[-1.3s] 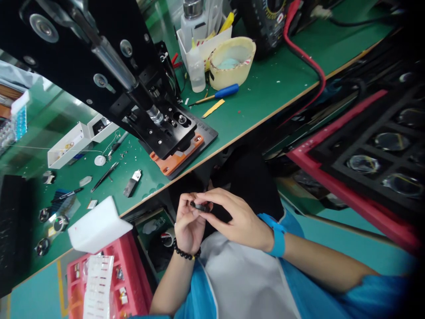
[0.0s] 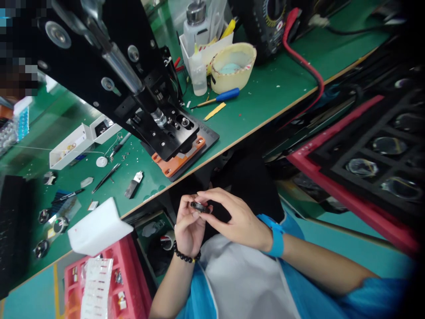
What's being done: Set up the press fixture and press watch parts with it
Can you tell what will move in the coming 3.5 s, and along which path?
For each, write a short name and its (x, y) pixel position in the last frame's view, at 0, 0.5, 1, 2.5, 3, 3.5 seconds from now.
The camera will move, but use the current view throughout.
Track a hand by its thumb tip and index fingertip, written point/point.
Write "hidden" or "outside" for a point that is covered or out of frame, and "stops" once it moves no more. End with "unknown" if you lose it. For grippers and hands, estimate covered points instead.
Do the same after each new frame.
round black watch body: (199, 206) (194, 209) (151, 223) (125, 194) (136, 186) (142, 182)
flat black watch part: hidden hidden hidden hidden (217, 121) (227, 119)
left hand: (198, 212)/(193, 201) (184, 206)/(195, 204) (158, 224)/(152, 209) (133, 196)/(121, 187) (143, 188)/(135, 176) (149, 186)/(139, 173)
right hand: (203, 212)/(196, 196) (195, 215)/(186, 199) (180, 229)/(169, 209) unknown

